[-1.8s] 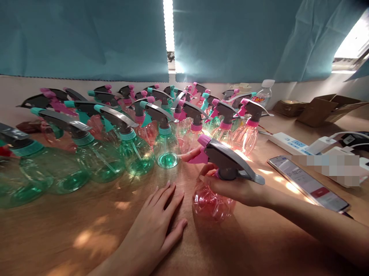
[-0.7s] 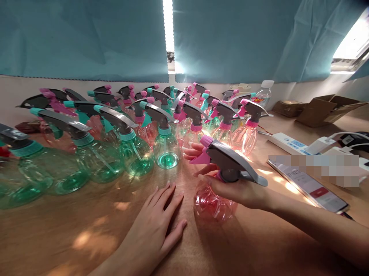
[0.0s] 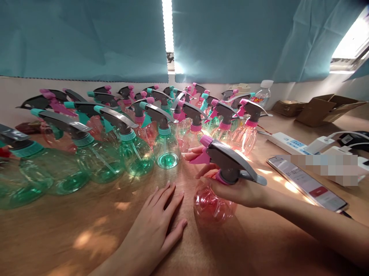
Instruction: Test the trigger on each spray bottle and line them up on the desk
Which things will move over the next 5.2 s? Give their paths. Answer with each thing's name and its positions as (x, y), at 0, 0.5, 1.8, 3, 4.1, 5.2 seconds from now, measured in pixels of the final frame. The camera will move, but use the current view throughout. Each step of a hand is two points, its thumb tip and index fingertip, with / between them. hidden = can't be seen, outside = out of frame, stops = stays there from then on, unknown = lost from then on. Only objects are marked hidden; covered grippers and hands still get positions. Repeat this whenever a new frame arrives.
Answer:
right hand: (205, 176)/(181, 150) (202, 181)/(182, 164) (213, 181)/(181, 157) (204, 183)/(181, 153) (214, 182)/(188, 173) (206, 182)/(184, 147)

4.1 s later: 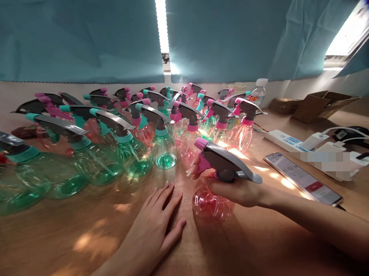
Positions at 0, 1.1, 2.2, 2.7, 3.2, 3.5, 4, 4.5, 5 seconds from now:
pink spray bottle with grey and pink trigger head: (217, 188) (216, 188) (216, 188) (219, 192) (217, 190) (217, 188) (241, 190) (284, 134) (265, 128)
left hand: (183, 218)/(185, 193) (183, 217)/(185, 193) (184, 219)/(184, 193) (183, 218)/(184, 193) (184, 217)/(184, 193) (184, 214)/(183, 194) (207, 217)/(207, 200) (247, 191)/(244, 175) (251, 176)/(251, 164)
right hand: (210, 181)/(184, 173) (203, 181)/(180, 147) (208, 182)/(181, 163) (211, 185)/(200, 175) unknown

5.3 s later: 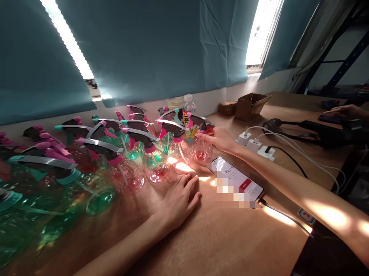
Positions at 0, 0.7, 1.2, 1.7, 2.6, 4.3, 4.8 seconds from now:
left hand: (198, 194)/(199, 179) (198, 196)/(200, 182) (189, 208)/(191, 192) outside unknown
right hand: (197, 135)/(198, 136) (195, 139)/(197, 135) (205, 155)/(215, 137) outside unknown

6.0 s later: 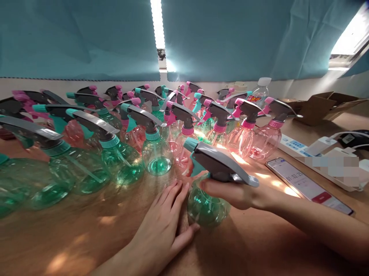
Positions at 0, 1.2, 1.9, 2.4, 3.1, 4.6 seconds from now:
left hand: (195, 223)/(193, 188) (195, 224)/(192, 189) (178, 222)/(181, 193) stops
right hand: (205, 184)/(197, 179) (202, 181)/(171, 162) (203, 183)/(178, 168) (204, 182)/(186, 174) (204, 180)/(181, 160) (205, 181)/(178, 154)

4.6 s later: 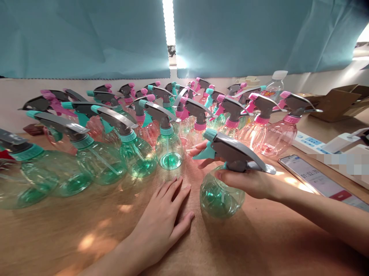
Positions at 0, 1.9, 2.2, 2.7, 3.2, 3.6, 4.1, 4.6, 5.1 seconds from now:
right hand: (219, 173)/(193, 146) (222, 177)/(207, 167) (220, 176)/(191, 150) (219, 174)/(191, 148) (221, 173)/(192, 143) (220, 174)/(190, 141) (221, 175)/(192, 146) (219, 174)/(196, 154) (220, 176)/(207, 167)

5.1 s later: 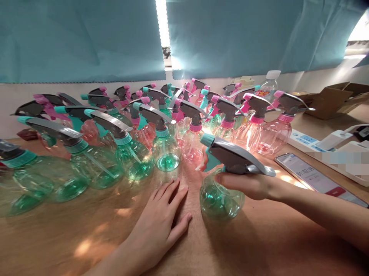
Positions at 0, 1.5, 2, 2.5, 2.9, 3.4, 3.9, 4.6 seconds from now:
green spray bottle with grey and teal trigger head: (225, 184) (223, 183) (223, 183) (223, 183) (225, 183) (225, 180) (225, 182) (213, 189)
left hand: (188, 213)/(190, 187) (188, 213)/(189, 188) (188, 214)/(189, 188) (188, 214)/(190, 189) (188, 213)/(190, 188) (188, 213)/(190, 188) (187, 213)/(190, 189) (193, 220)/(190, 186)
right hand: (216, 178)/(203, 169) (216, 177)/(184, 151) (216, 177)/(185, 152) (214, 175)/(192, 159) (214, 175)/(206, 172) (211, 172)/(189, 158) (210, 173)/(188, 153) (203, 175)/(188, 170)

